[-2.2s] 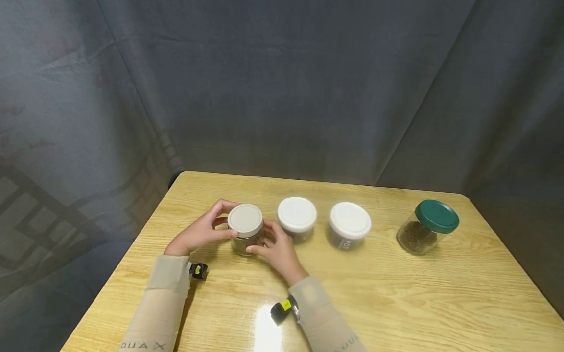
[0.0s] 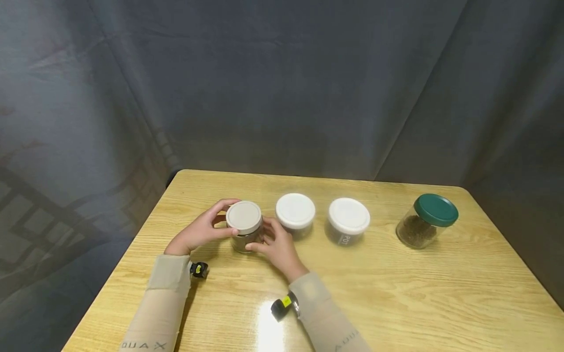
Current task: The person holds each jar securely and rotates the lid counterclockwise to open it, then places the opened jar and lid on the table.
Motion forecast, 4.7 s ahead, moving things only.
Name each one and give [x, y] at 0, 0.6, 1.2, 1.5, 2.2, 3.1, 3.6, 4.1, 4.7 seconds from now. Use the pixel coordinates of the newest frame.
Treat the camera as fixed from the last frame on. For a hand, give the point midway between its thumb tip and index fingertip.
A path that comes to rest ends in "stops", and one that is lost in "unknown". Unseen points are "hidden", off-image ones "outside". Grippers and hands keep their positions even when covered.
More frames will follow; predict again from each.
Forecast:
beige jar lid: [243, 216] [244, 215] [244, 215] [243, 214] [242, 214] [243, 214] [241, 211] [215, 204] [201, 209]
left hand: [242, 217] [241, 218] [241, 218] [241, 217] [240, 215] [249, 227] [246, 222] [217, 208] [198, 204]

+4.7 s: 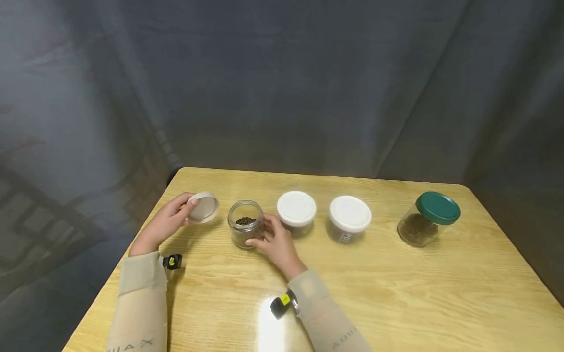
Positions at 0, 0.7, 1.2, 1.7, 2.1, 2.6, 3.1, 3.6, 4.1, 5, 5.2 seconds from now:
small glass jar with dark contents: [246, 225] [244, 216] [244, 213] stops
beige jar lid: [203, 207] [208, 232] [222, 245] [229, 253] [229, 249] [229, 250] [231, 251] [230, 253] [229, 252] [234, 253] [234, 253]
left hand: [200, 202] [212, 221] [228, 233] [232, 241] [232, 240] [229, 242] [231, 243] [230, 242] [230, 242] [231, 239] [236, 238]
right hand: [255, 229] [252, 218] [252, 215] [252, 214] [252, 214] [251, 215] [251, 215] [251, 216] [255, 218] [258, 229] [261, 233]

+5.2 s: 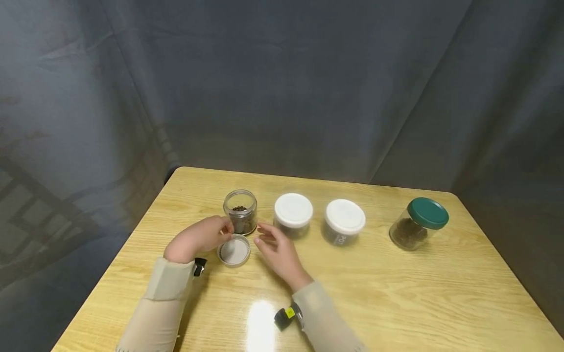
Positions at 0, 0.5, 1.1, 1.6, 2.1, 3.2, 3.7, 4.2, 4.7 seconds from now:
left hand: [234, 238] [268, 234] [278, 219] [284, 220] [285, 221] [283, 222] [285, 222] [281, 221] [286, 218]
right hand: [259, 233] [287, 242] [306, 234] [305, 224] [302, 224] [301, 231] stops

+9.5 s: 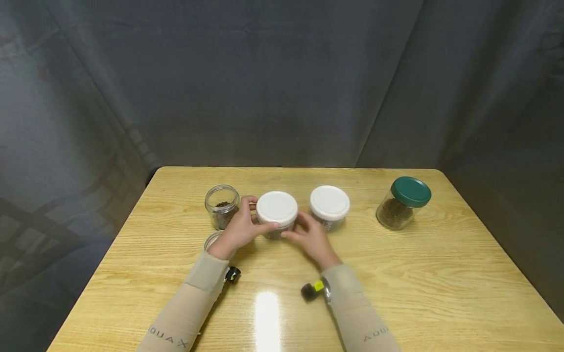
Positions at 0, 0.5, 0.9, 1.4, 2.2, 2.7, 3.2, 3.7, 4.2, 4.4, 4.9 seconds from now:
clear plastic jar with dark contents: [277, 231] [277, 231] [278, 230] [278, 229] [278, 219] [277, 215] [279, 216] [278, 204] stops
white plastic lid: [277, 208] [277, 209] [278, 209] [278, 208] [275, 200] [273, 194] [265, 199] [268, 233] [270, 254] [272, 256] [272, 251]
left hand: [271, 213] [281, 217] [282, 223] [282, 221] [275, 208] [268, 202] [255, 195] [264, 217] [269, 236] [269, 240] [265, 239]

